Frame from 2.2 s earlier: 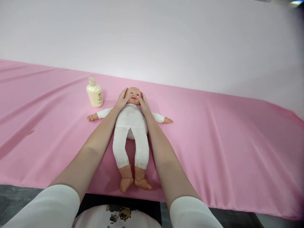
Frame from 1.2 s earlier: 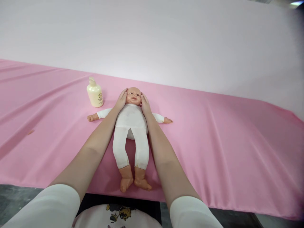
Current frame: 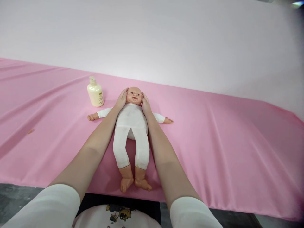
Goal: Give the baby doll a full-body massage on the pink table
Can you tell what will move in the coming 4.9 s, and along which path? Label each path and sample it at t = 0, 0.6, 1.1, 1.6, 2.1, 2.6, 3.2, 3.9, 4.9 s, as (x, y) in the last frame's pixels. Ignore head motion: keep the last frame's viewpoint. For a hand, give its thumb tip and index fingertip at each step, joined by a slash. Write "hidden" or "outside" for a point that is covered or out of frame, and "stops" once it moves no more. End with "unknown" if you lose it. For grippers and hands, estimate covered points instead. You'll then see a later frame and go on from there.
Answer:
left hand: (127, 90)/(129, 88) (134, 99)/(129, 87) (132, 98)/(129, 87) (128, 91)/(130, 88) (127, 98)/(129, 88) (128, 99)/(129, 87) (133, 102)/(128, 87) (129, 102)/(129, 87) (128, 102)/(130, 87)
right hand: (140, 95)/(141, 91) (135, 98)/(141, 91) (137, 99)/(141, 91) (140, 98)/(141, 92) (140, 99)/(141, 92) (136, 100)/(141, 91) (133, 102)/(142, 91) (137, 105)/(141, 92) (139, 104)/(141, 91)

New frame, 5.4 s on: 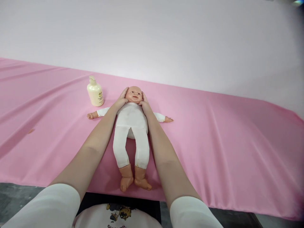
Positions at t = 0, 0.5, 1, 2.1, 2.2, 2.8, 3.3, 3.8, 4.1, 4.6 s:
left hand: (127, 102)/(128, 87) (127, 99)/(128, 88) (127, 102)/(128, 87) (128, 96)/(129, 87) (128, 96)/(129, 87) (127, 94)/(129, 87) (131, 93)/(129, 87) (134, 101)/(128, 87) stops
right hand: (139, 105)/(142, 91) (138, 99)/(141, 91) (139, 104)/(141, 91) (139, 97)/(141, 91) (140, 96)/(142, 91) (141, 96)/(141, 91) (140, 94)/(141, 91) (134, 99)/(142, 91) (133, 100)/(142, 91) (133, 103)/(143, 89)

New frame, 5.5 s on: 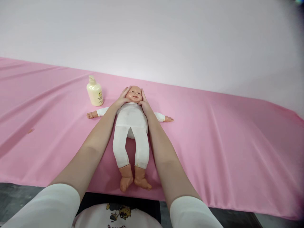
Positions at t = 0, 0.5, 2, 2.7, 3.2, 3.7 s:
left hand: (130, 101)/(131, 86) (128, 97)/(131, 86) (134, 95)/(129, 86) (134, 95)/(132, 86) (134, 96)/(133, 88) (132, 96)/(126, 89)
right hand: (137, 103)/(142, 89) (139, 95)/(142, 90) stops

